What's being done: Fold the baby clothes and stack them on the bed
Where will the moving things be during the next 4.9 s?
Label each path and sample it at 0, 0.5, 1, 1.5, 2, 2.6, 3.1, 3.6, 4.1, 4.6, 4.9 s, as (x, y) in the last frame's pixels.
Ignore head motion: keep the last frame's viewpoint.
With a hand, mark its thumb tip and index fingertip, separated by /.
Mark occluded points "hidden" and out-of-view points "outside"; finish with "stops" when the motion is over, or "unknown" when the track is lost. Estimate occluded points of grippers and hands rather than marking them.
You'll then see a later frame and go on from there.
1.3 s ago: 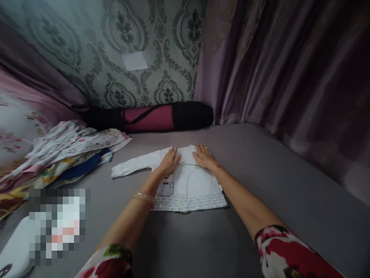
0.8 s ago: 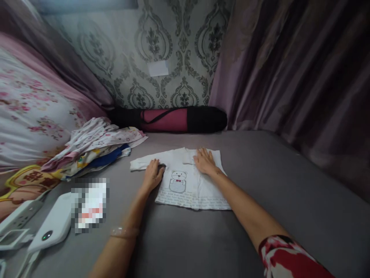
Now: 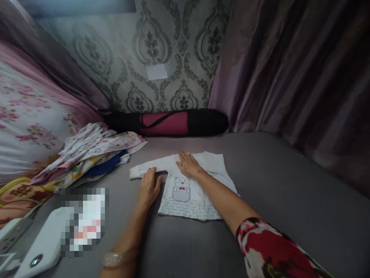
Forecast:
left hand: (160, 176)/(158, 167) (158, 175)/(156, 167) (157, 175)/(155, 167) (143, 173)/(142, 168) (135, 169)/(133, 172) (148, 137)/(147, 137) (172, 142)/(170, 142) (185, 144)/(184, 140) (178, 165)/(179, 157) (175, 168)/(178, 155) (175, 167)/(176, 157)
right hand: (177, 160)/(179, 153) (195, 153)/(200, 148) (191, 158)/(194, 150) (178, 160)/(180, 153) (172, 161)/(174, 154) (166, 164)/(172, 155) (165, 163)/(169, 156) (198, 145)/(188, 153) (198, 154)/(197, 154) (207, 160)/(205, 156) (209, 163)/(207, 158)

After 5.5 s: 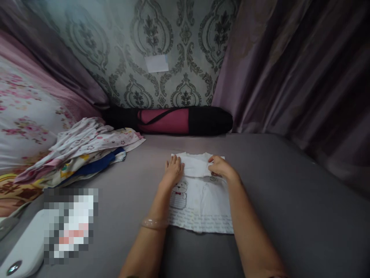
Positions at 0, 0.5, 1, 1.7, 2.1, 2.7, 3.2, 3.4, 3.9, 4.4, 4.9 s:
left hand: (182, 164)/(180, 158) (183, 165)/(178, 158) (187, 164)/(182, 157) (186, 162)/(180, 155) (184, 164)/(178, 156) (184, 163)/(179, 156) (181, 160)/(181, 155) (162, 166)/(162, 162) (159, 188)/(160, 182) (162, 190)/(164, 186) (163, 190)/(164, 186)
right hand: (211, 170)/(207, 162) (211, 170)/(207, 163) (190, 164)/(190, 156) (192, 163)/(195, 155) (192, 168)/(192, 159) (213, 163)/(215, 156) (194, 169)/(191, 161) (192, 166)/(189, 158) (178, 168)/(177, 158) (164, 164)/(166, 156) (187, 166)/(191, 158)

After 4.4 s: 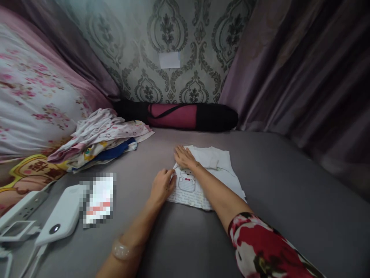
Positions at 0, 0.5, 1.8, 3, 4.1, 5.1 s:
white baby shirt with bear print: (205, 178) (205, 178) (207, 181) (211, 162) (204, 160) (204, 160)
left hand: (174, 177)/(175, 174) (175, 177)/(175, 174) (172, 203)/(176, 188) (182, 153)/(185, 151) (200, 158)/(198, 150) (183, 153)/(176, 150)
right hand: (175, 155)/(175, 148) (196, 158)/(199, 151) (249, 220)/(239, 202) (242, 159)/(236, 156) (203, 159)/(199, 151) (223, 156)/(224, 150)

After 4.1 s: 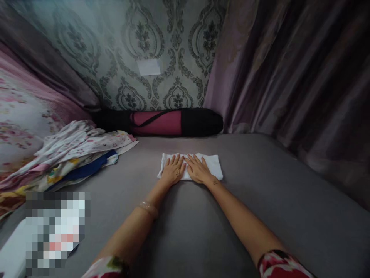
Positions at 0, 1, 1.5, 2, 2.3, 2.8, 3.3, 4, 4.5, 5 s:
white baby shirt with bear print: (190, 168) (190, 168) (190, 167) (190, 167) (195, 184) (196, 200) stops
left hand: (185, 165)/(183, 157) (167, 161)/(160, 157) (164, 167)/(161, 174) (172, 161)/(167, 165) (169, 179)/(165, 182) (158, 193)/(156, 188) (191, 195)/(190, 182) (194, 194)/(194, 182) (188, 194)/(186, 180) (181, 194)/(177, 180)
right hand: (187, 166)/(184, 157) (209, 161)/(210, 154) (218, 169)/(220, 171) (212, 168)/(212, 170) (223, 186)/(226, 190) (234, 192)/(232, 190) (194, 198)/(191, 182) (197, 195)/(194, 180) (198, 196)/(197, 181) (214, 192)/(213, 179)

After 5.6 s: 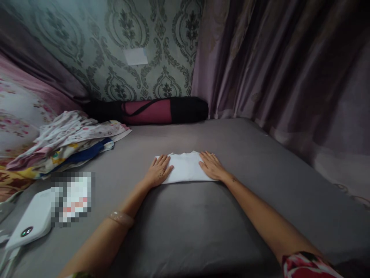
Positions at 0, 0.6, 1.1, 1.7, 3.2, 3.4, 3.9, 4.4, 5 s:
left hand: (172, 167)/(170, 158) (171, 168)/(169, 159) (164, 163)/(167, 158) (162, 162)/(165, 158) (115, 123)/(121, 122) (168, 152)/(169, 148) (184, 165)/(184, 159) (181, 165)/(180, 156) (174, 166)/(174, 157)
right hand: (200, 163)/(199, 155) (179, 164)/(180, 155) (174, 165)/(176, 156) (171, 165)/(173, 157) (161, 159)/(165, 151) (181, 163)/(182, 154) (188, 166)/(186, 157) (194, 165)/(192, 156) (201, 165)/(200, 155)

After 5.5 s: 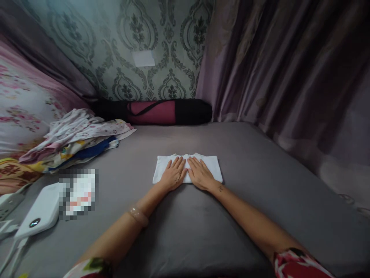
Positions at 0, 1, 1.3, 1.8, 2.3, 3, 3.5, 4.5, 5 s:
white baby shirt with bear print: (187, 169) (187, 169) (188, 168) (189, 150) (186, 163) stops
left hand: (187, 170)/(187, 160) (168, 158)/(169, 156) (169, 159)/(169, 158) (166, 142)/(168, 138) (158, 174)/(170, 168) (184, 161)/(183, 154) (181, 160)/(180, 152) (165, 157)/(165, 152) (159, 157)/(163, 153)
right hand: (189, 170)/(187, 159) (208, 158)/(205, 156) (208, 160)/(205, 157) (213, 145)/(209, 143) (217, 171)/(207, 169) (186, 161)/(183, 152) (192, 159)/(193, 151) (186, 156)/(187, 148) (181, 157)/(182, 151)

